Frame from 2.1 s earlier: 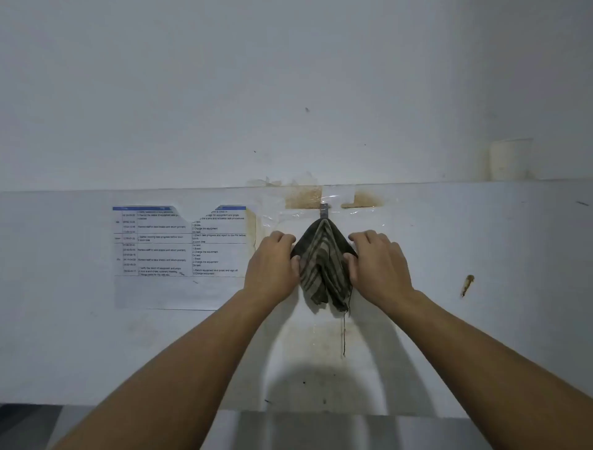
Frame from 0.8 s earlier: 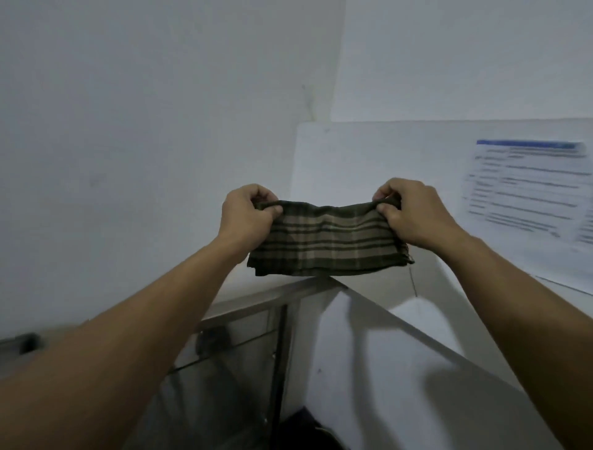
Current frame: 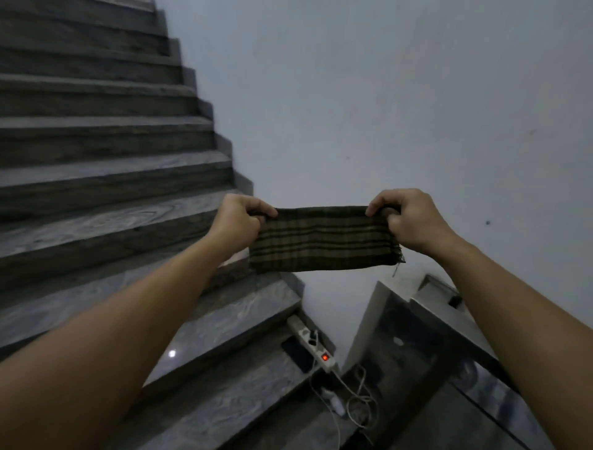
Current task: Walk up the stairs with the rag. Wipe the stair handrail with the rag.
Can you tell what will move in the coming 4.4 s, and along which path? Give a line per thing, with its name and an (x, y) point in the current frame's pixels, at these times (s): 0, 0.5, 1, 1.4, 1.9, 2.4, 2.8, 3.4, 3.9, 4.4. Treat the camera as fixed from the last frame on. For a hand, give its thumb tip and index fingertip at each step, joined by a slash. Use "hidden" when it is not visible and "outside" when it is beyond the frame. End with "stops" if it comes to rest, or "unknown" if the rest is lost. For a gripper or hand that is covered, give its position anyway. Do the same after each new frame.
green plaid rag: (324, 238) (139, 160) (68, 44) outside outside outside outside outside outside outside
left hand: (262, 217)/(277, 217) (73, 154)/(82, 135) (4, 25)/(8, 6) outside outside outside outside outside outside outside
right hand: (389, 215)/(366, 216) (171, 152)/(170, 130) (111, 39)/(99, 18) outside outside outside outside outside outside outside

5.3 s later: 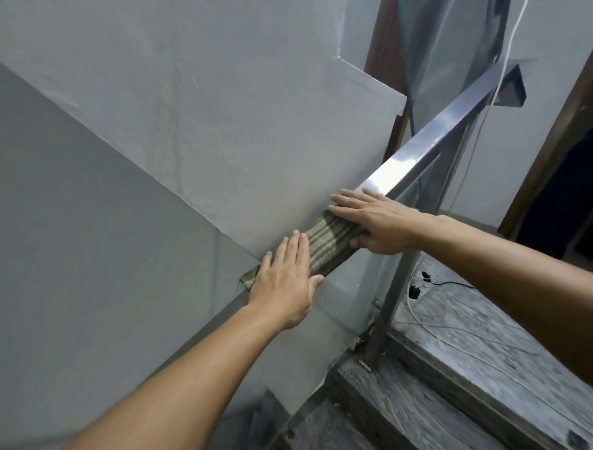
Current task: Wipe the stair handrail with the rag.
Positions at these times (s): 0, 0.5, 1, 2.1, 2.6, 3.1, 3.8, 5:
green plaid rag: (322, 243) (235, 330) outside hidden hidden hidden hidden hidden
left hand: (320, 270)/(301, 230) (228, 365)/(198, 311) outside unknown
right hand: (349, 240)/(327, 203) (265, 329)/(254, 282) outside/(61, 443) unknown

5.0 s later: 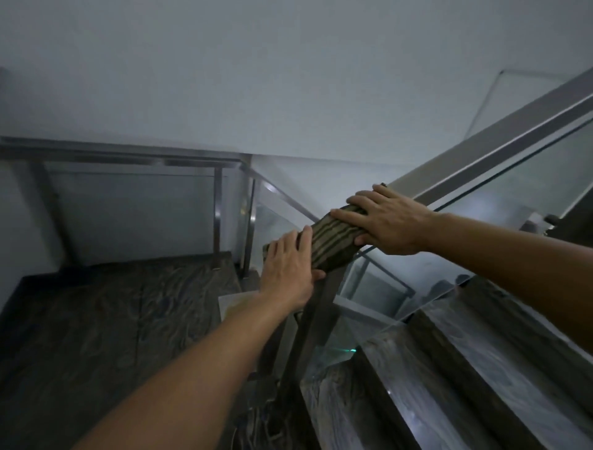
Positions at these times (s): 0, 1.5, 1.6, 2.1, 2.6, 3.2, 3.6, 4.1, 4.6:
green plaid rag: (332, 241) (323, 236) (322, 237) (311, 245) (285, 253) (255, 287) (238, 323) (232, 338) (226, 312)
left hand: (325, 270)/(309, 221) (285, 272)/(321, 226) (283, 272)/(319, 226) (275, 265)/(310, 223) (255, 289)/(269, 249) (233, 291)/(258, 289) (225, 315)/(244, 318) (210, 328)/(240, 329) (217, 297)/(245, 308)
right hand: (353, 239)/(332, 209) (345, 240)/(347, 198) (348, 239)/(346, 199) (342, 223)/(362, 196) (290, 247)/(319, 230) (257, 287)/(271, 281) (248, 332)/(260, 323) (234, 349)/(256, 363) (218, 317)/(242, 330)

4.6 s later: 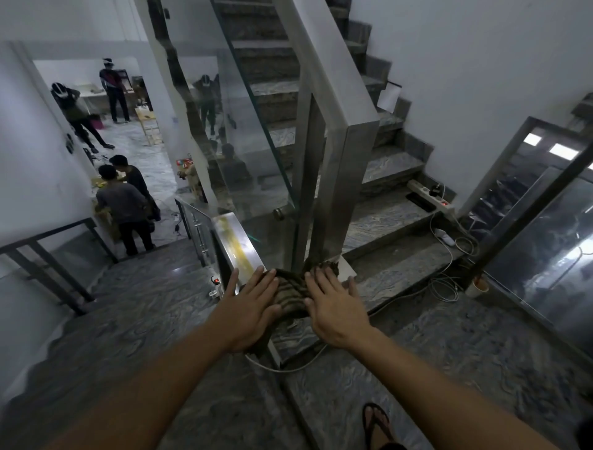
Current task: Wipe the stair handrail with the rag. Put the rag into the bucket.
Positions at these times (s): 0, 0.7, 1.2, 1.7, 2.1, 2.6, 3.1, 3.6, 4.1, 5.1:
green plaid rag: (291, 294) (283, 284) (257, 270) (248, 252) (238, 236) (248, 254) (275, 279) (295, 295) (301, 292) (401, 281)
left hand: (282, 302)/(279, 272) (269, 283)/(262, 255) (246, 256)/(253, 237) (244, 238)/(247, 216) (235, 223)/(235, 205) (240, 246)/(233, 222) (259, 281)/(248, 252) (274, 330)/(260, 299) (277, 326)/(267, 302) (374, 269)/(374, 268)
right hand: (308, 295)/(310, 269) (301, 302)/(307, 287) (258, 311)/(255, 274) (238, 295)/(242, 255) (240, 271)/(237, 234) (243, 291)/(244, 260) (296, 314)/(291, 291) (324, 300)/(312, 283) (330, 294)/(321, 281) (442, 299)/(425, 289)

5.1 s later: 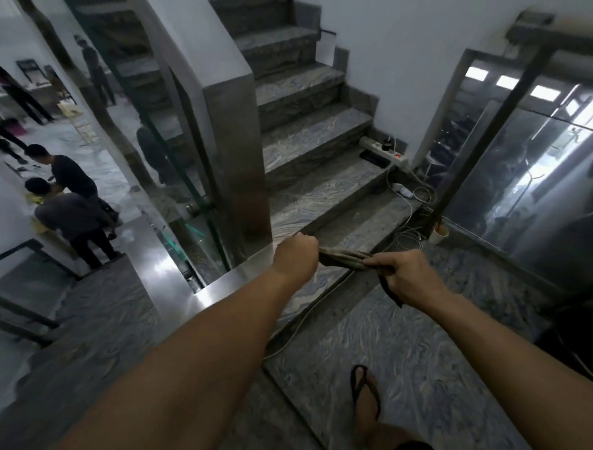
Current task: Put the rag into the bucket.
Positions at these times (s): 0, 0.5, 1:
green plaid rag: (342, 258) (447, 204) (590, 181)
left hand: (311, 251)/(313, 249) (420, 197)/(420, 201) (562, 164)/(563, 169)
right hand: (385, 269)/(367, 262) (482, 214)/(484, 197) outside

